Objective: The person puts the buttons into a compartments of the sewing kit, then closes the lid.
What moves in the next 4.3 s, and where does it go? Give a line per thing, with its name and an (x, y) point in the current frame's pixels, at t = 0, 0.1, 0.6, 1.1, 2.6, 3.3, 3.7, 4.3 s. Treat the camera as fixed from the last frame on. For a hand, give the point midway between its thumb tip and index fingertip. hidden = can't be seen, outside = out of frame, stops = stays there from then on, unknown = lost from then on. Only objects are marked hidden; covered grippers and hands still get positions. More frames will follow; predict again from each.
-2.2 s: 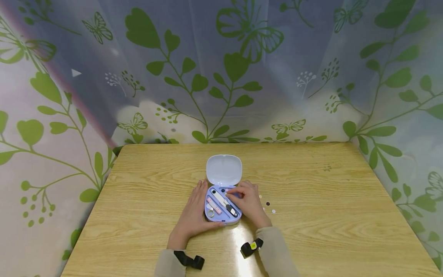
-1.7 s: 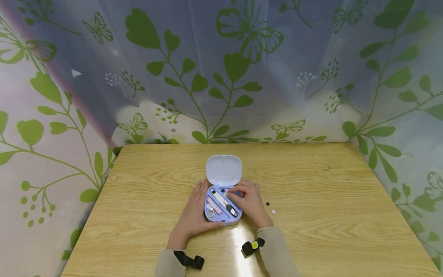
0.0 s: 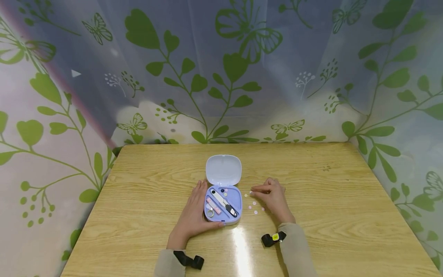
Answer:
small white button: (251, 192) (250, 192) (250, 192) (250, 192) (236, 190) (230, 193) stops
right hand: (250, 188) (250, 189) (249, 190) (249, 190) (236, 188) (230, 191) stops

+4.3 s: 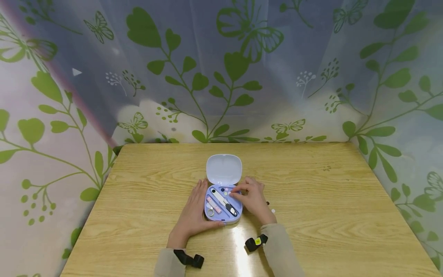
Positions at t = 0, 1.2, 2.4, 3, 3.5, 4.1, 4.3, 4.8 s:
right hand: (230, 191) (230, 190) (247, 185) (246, 191) (245, 193) (245, 193) (245, 193) (245, 189)

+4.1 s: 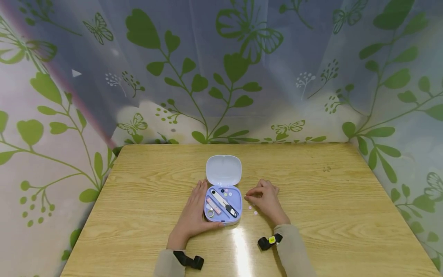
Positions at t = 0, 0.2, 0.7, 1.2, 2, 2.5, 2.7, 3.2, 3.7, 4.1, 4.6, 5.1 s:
small white button: (245, 195) (245, 196) (244, 192) (239, 189) (234, 192) (234, 192) (234, 193) (233, 191) stops
right hand: (245, 194) (245, 194) (245, 190) (240, 187) (233, 191) (234, 191) (235, 192) (234, 190) (232, 188) (233, 187) (243, 183) (255, 186)

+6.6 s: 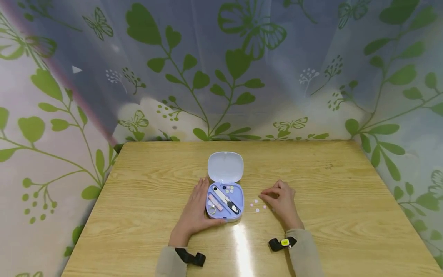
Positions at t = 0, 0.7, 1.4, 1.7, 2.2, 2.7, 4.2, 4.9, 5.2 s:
small white button: (260, 194) (260, 193) (250, 188) (243, 190) (235, 195) (233, 194) stops
right hand: (259, 192) (259, 191) (250, 186) (243, 188) (235, 193) (233, 193) (232, 193) (234, 191) (239, 187)

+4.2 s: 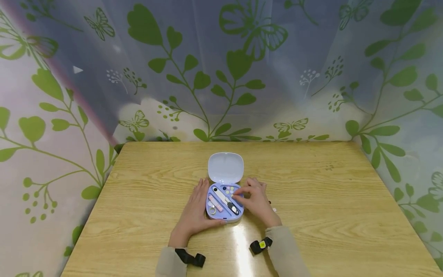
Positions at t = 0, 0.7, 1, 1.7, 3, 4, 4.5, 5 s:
right hand: (233, 193) (234, 192) (239, 188) (255, 190) (253, 199) stops

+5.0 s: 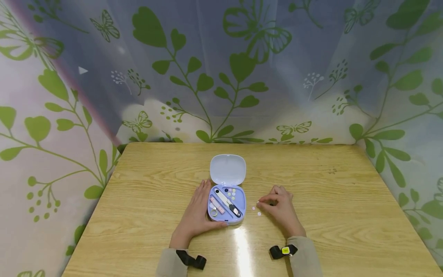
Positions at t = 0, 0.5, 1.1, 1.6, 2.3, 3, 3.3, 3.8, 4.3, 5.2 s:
small white button: (258, 202) (254, 195) (244, 189) (238, 191) stops
right hand: (256, 200) (253, 193) (243, 187) (237, 190) (237, 190) (237, 188) (241, 185) (252, 186) (256, 198) (251, 206)

